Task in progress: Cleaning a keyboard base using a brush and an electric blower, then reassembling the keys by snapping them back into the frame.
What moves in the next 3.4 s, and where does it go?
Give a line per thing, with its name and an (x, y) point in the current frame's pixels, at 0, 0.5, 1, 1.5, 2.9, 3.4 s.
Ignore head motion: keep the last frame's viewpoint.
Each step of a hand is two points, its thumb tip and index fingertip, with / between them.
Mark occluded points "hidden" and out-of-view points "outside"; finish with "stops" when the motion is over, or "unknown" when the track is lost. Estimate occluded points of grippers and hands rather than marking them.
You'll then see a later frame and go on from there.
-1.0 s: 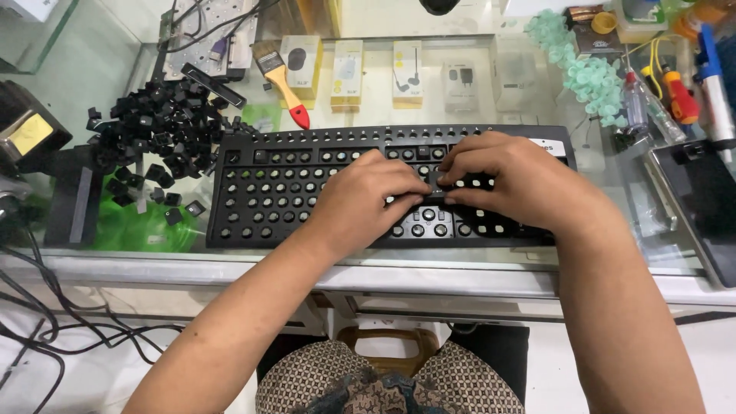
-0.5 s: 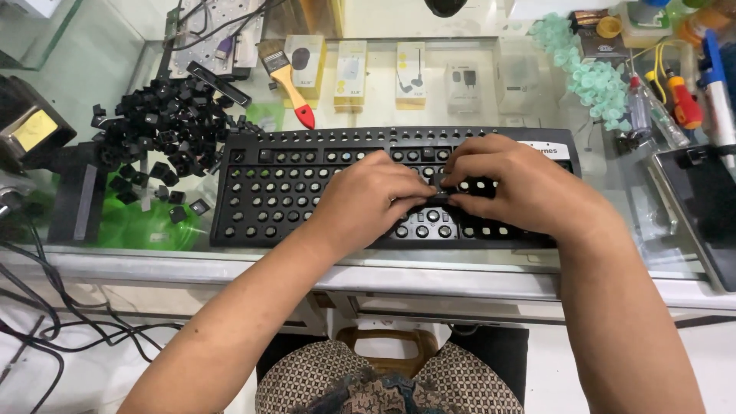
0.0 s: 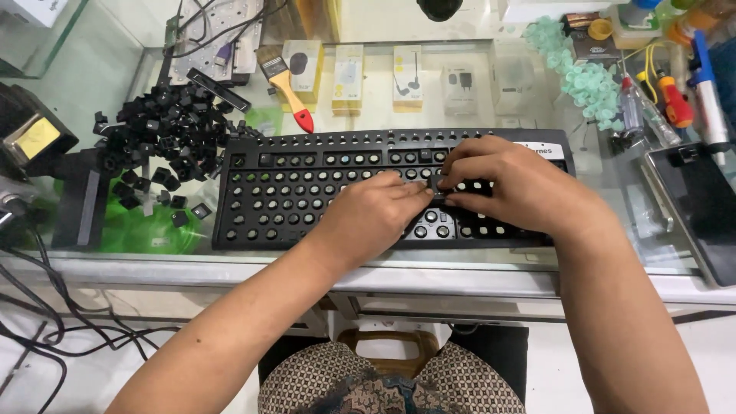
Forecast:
right hand: (450, 199)/(449, 193) (449, 203)/(451, 194) (447, 201)/(446, 187) (455, 201)/(445, 188) (452, 209)/(445, 200) (489, 197)/(454, 180)

